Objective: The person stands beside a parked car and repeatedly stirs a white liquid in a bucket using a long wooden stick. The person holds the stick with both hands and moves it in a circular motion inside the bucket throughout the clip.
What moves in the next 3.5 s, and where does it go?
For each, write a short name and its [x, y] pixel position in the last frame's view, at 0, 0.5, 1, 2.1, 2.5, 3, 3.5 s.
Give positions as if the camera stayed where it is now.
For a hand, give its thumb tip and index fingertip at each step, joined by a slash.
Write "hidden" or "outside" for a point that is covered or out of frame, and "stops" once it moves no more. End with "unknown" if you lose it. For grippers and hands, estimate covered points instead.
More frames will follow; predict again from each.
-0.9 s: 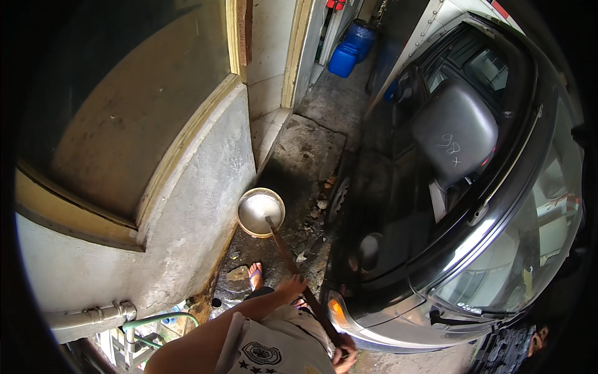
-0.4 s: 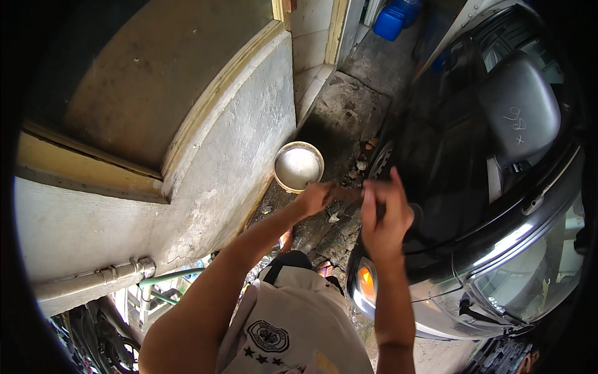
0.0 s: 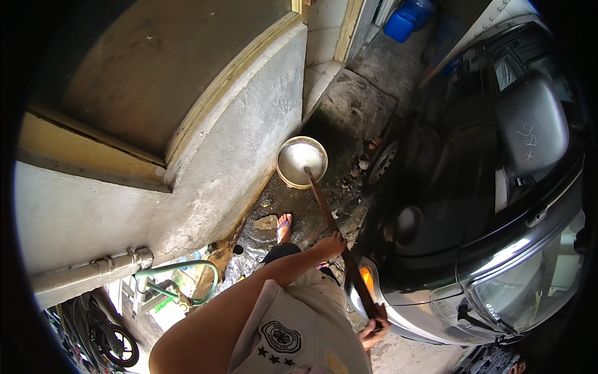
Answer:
long wooden stick: [338, 237] [347, 193] [346, 226] [371, 186] [338, 225] [373, 209] [338, 230]
left hand: [337, 246]/[346, 236] [337, 202]/[342, 189] [346, 239]/[350, 231] [361, 194]/[356, 185] [334, 233]/[338, 221] [361, 217]/[363, 206] [330, 237]/[337, 227]
right hand: [376, 319]/[380, 317] [403, 198]/[403, 200] [412, 310]/[411, 306] [475, 189]/[466, 190] [400, 287]/[402, 279] [476, 239]/[469, 236] [396, 297]/[394, 294]

